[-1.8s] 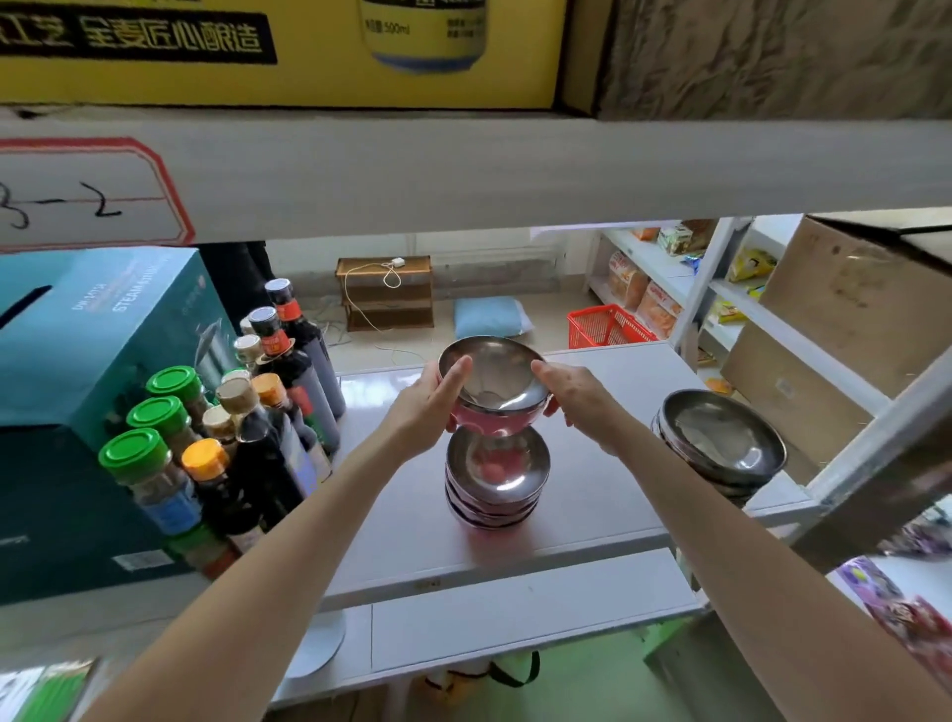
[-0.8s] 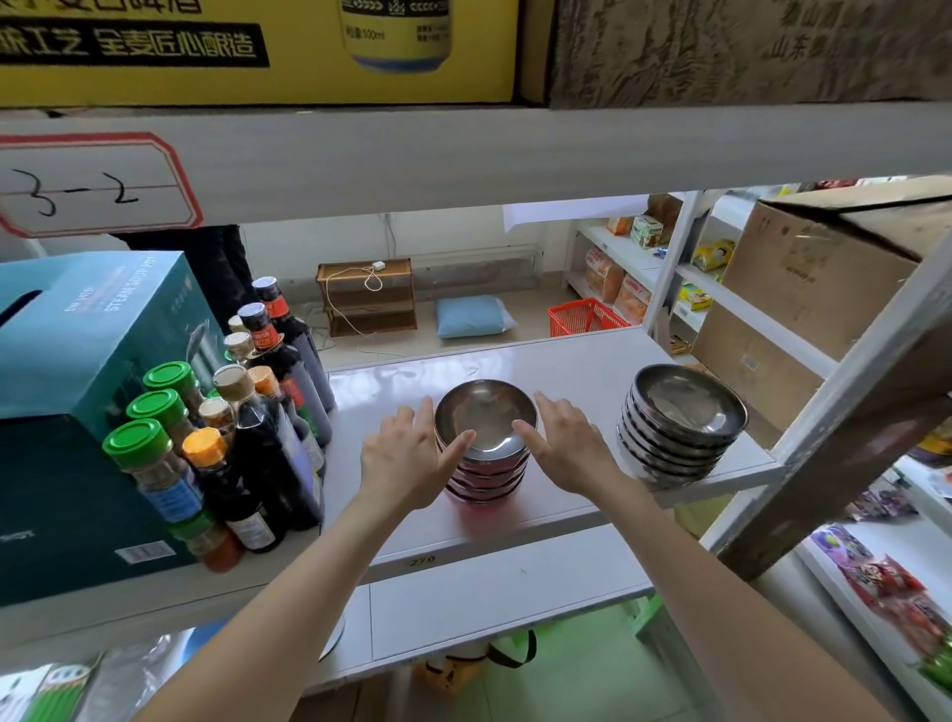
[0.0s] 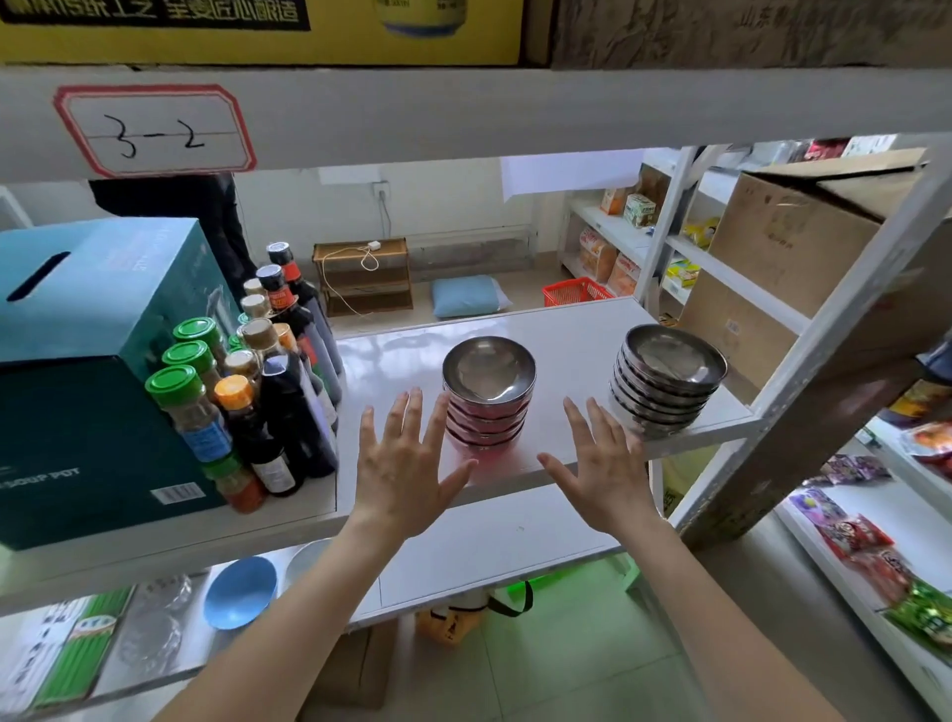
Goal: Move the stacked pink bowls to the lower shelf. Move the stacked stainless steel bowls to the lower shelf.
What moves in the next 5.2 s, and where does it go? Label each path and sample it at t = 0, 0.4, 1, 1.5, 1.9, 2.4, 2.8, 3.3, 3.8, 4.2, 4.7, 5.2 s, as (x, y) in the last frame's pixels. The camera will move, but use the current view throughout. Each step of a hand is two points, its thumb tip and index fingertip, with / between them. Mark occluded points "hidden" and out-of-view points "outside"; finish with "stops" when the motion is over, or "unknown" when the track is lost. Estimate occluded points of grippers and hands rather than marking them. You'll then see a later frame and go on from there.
pink bowl with steel interior: (489, 375) (489, 375) (487, 369) (509, 356) (574, 385) (673, 521) (692, 618) (622, 554) (579, 503) (578, 493) (586, 492) (586, 492)
stack of pink bowls: (488, 402) (488, 402) (487, 393) (508, 383) (573, 411) (670, 543) (691, 639) (623, 569) (580, 512) (579, 502) (590, 501) (590, 501)
left hand: (470, 455)/(437, 394) (453, 447)/(422, 428) (458, 385)/(470, 388) (475, 371)/(481, 368) (538, 398)/(530, 392) (641, 539)/(619, 520) (666, 634)/(624, 607) (592, 566)/(582, 558) (555, 513)/(551, 503) (558, 505)/(550, 493) (569, 532)/(535, 507) (623, 576)/(590, 527)
right hand: (543, 451)/(570, 397) (538, 432)/(551, 420) (516, 382)/(499, 380) (540, 376)/(524, 370) (610, 410)/(583, 399) (707, 549)/(663, 518) (724, 647)/(691, 617) (648, 578)/(626, 553) (595, 517)/(583, 504) (593, 513)/(578, 494) (604, 532)/(616, 494) (690, 568)/(702, 510)

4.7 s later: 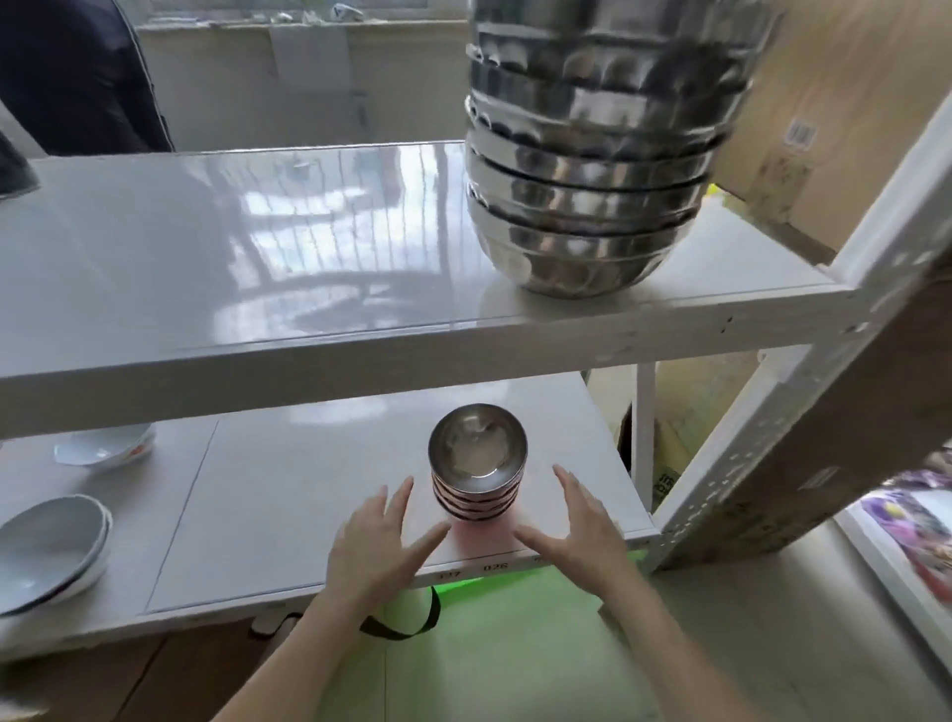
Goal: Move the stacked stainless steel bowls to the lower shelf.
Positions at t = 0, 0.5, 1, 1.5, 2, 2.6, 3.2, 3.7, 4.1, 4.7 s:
stack of stainless steel bowls: (598, 134) (598, 134) (598, 134) (598, 134) (576, 156) (571, 157) (552, 64) (317, 252) (19, 695) (279, 555)
left hand: (445, 520)/(408, 472) (446, 640)/(411, 509) unknown
right hand: (512, 525)/(555, 463) (629, 640)/(685, 494) unknown

